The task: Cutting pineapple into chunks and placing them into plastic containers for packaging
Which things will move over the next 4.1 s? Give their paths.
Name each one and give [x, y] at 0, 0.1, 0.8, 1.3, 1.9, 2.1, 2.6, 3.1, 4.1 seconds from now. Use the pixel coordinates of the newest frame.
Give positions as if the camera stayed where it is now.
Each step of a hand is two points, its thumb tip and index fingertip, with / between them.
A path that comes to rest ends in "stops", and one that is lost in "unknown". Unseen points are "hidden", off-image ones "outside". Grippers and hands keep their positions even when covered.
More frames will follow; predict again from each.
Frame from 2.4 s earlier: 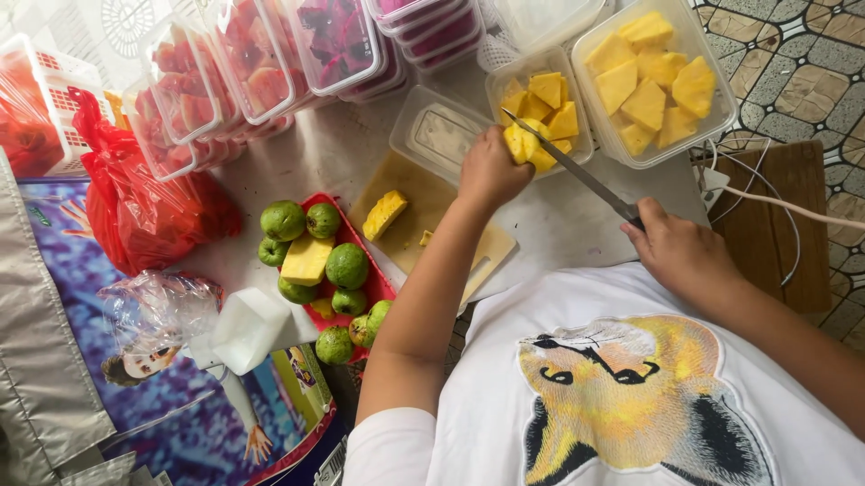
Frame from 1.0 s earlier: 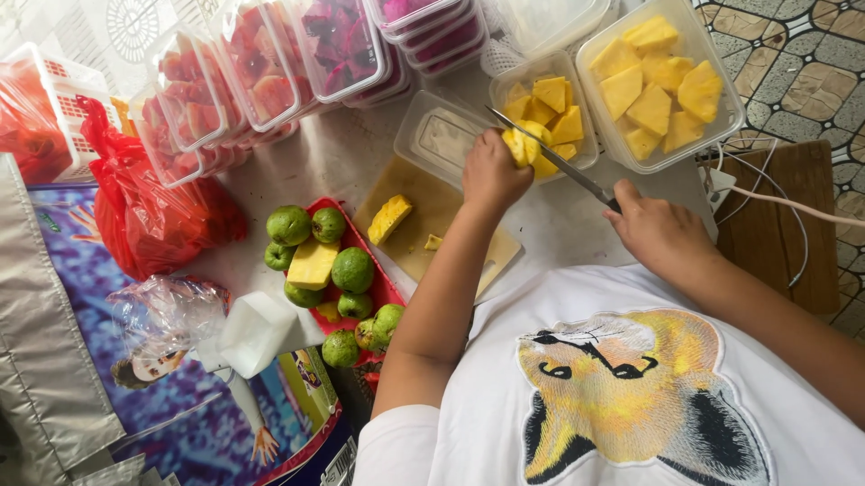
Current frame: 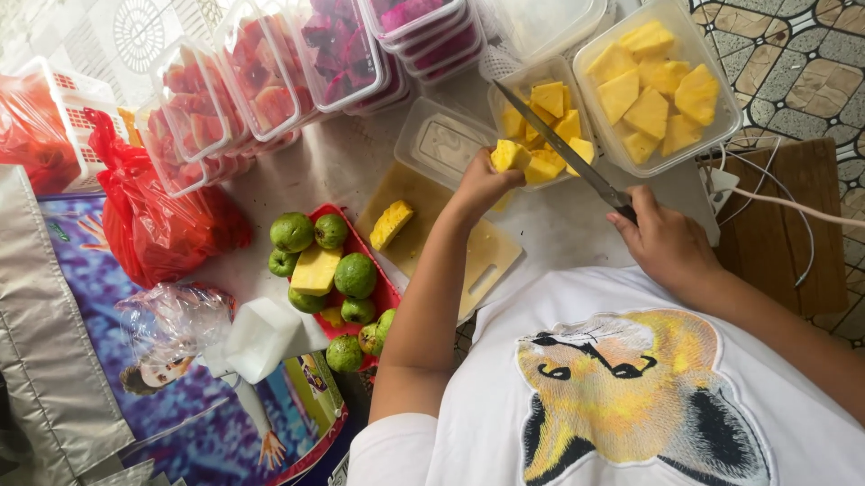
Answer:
black-handled kitchen knife: [573, 159] [585, 164] [516, 145] [489, 125] [519, 170] [577, 190] [581, 177] [570, 169] [546, 168]
peeled pineapple wedge: [510, 158] [504, 160] [469, 206] [474, 199] [496, 184] [505, 153] [521, 144] [526, 140] [453, 189]
left hand: [522, 178]/[507, 156] [517, 181]/[505, 167] [480, 214]/[476, 201] [484, 203]/[478, 192] [511, 196]/[503, 180] [515, 178]/[502, 163] [528, 169]/[509, 148] [533, 163]/[507, 141] [470, 209]/[441, 189]
right hand: [612, 219]/[633, 201] [624, 227]/[645, 209] [548, 192]/[564, 171] [530, 167]/[539, 123] [575, 211]/[583, 185] [625, 229]/[640, 206] [632, 231]/[656, 218] [614, 224]/[641, 216] [600, 216]/[613, 195]

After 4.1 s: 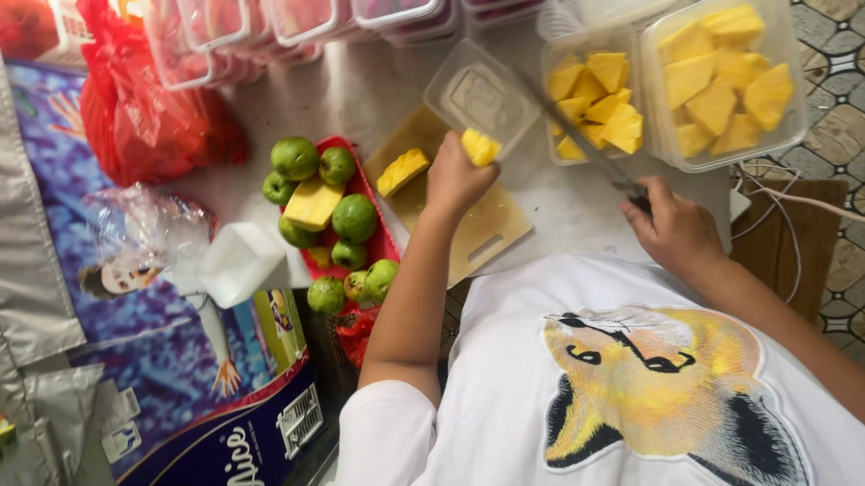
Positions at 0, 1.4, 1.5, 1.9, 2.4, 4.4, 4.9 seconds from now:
black-handled kitchen knife: [585, 144] [521, 195] stops
peeled pineapple wedge: [480, 147] [422, 208] stops
left hand: [494, 172]/[467, 145] [690, 286]/[709, 305] [716, 279]/[711, 317] [557, 151]/[567, 120] [568, 122]/[581, 117] [544, 138]/[548, 144] [557, 96]/[562, 74]
right hand: [624, 206]/[641, 189] [451, 235]/[449, 227] [469, 229]/[465, 223] [556, 219]/[557, 194] [594, 188]/[619, 147] [626, 20]/[618, 29] [561, 2]/outside

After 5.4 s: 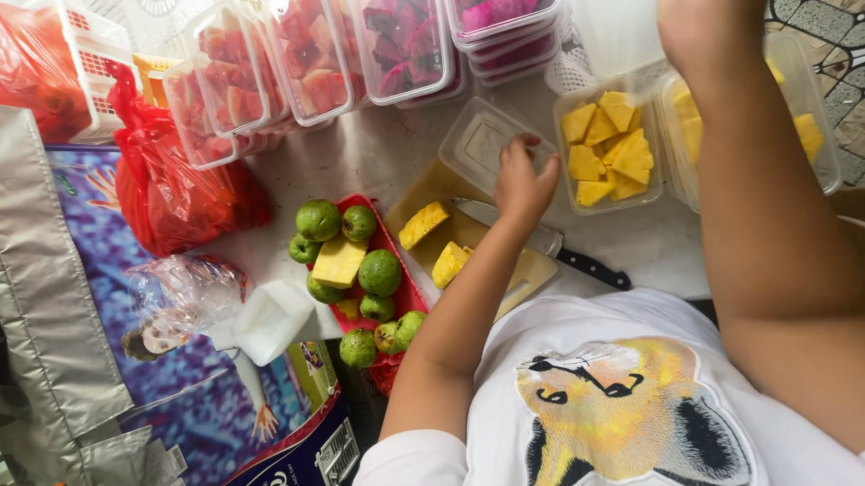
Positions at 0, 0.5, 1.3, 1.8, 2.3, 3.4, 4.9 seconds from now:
clear plastic lid: [627, 75] [616, 138] [616, 135] [615, 130] [617, 129] [616, 130] [606, 137]
left hand: [557, 158]/[539, 142] [559, 151]/[557, 150] [565, 111]/[559, 90] [564, 99]/[568, 98] [564, 98]/[567, 95] [603, 130]/[622, 75] [592, 207]/[585, 204]

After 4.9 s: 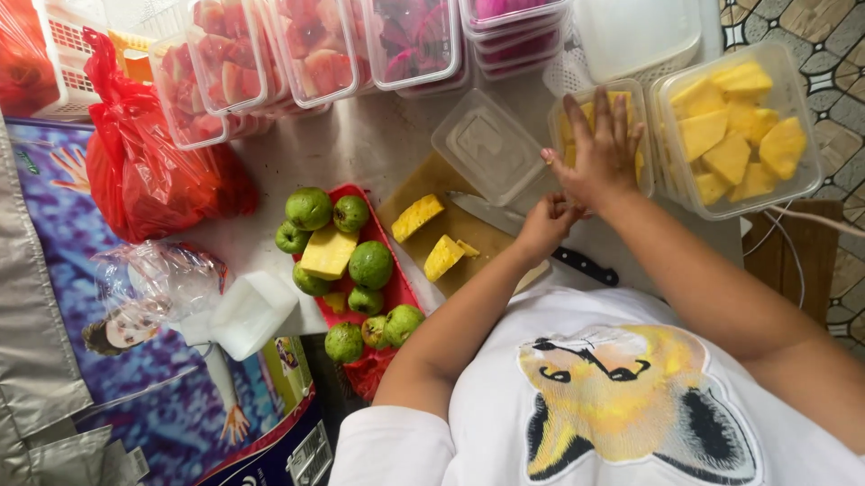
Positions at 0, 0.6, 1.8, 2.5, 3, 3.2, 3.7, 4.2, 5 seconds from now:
black-handled kitchen knife: [514, 225] [514, 225] [514, 225] [514, 225] [528, 226] [532, 219] [533, 237] [581, 266] [641, 199]
peeled pineapple wedge: [443, 257] [443, 257] [443, 257] [443, 257] [448, 250] [452, 245] [447, 250] [498, 221] [606, 157]
lidded tub of large pineapple slices: [739, 130] [739, 130] [739, 130] [739, 114] [728, 115] stops
left hand: [582, 206]/[575, 204] [534, 217]/[525, 199] [468, 196]/[467, 201] [573, 172]/[569, 176] [461, 266]/[433, 237] [454, 268]/[436, 233] [453, 271]/[434, 243] [506, 245]/[497, 221] [606, 188]/[578, 157]
right hand: [547, 154]/[571, 96] [519, 174]/[517, 137] [528, 151]/[528, 123] [825, 116]/[822, 108] [566, 265]/[553, 237] [574, 258]/[556, 226] [570, 281]/[567, 252] [633, 303]/[630, 280] [680, 267]/[690, 237]

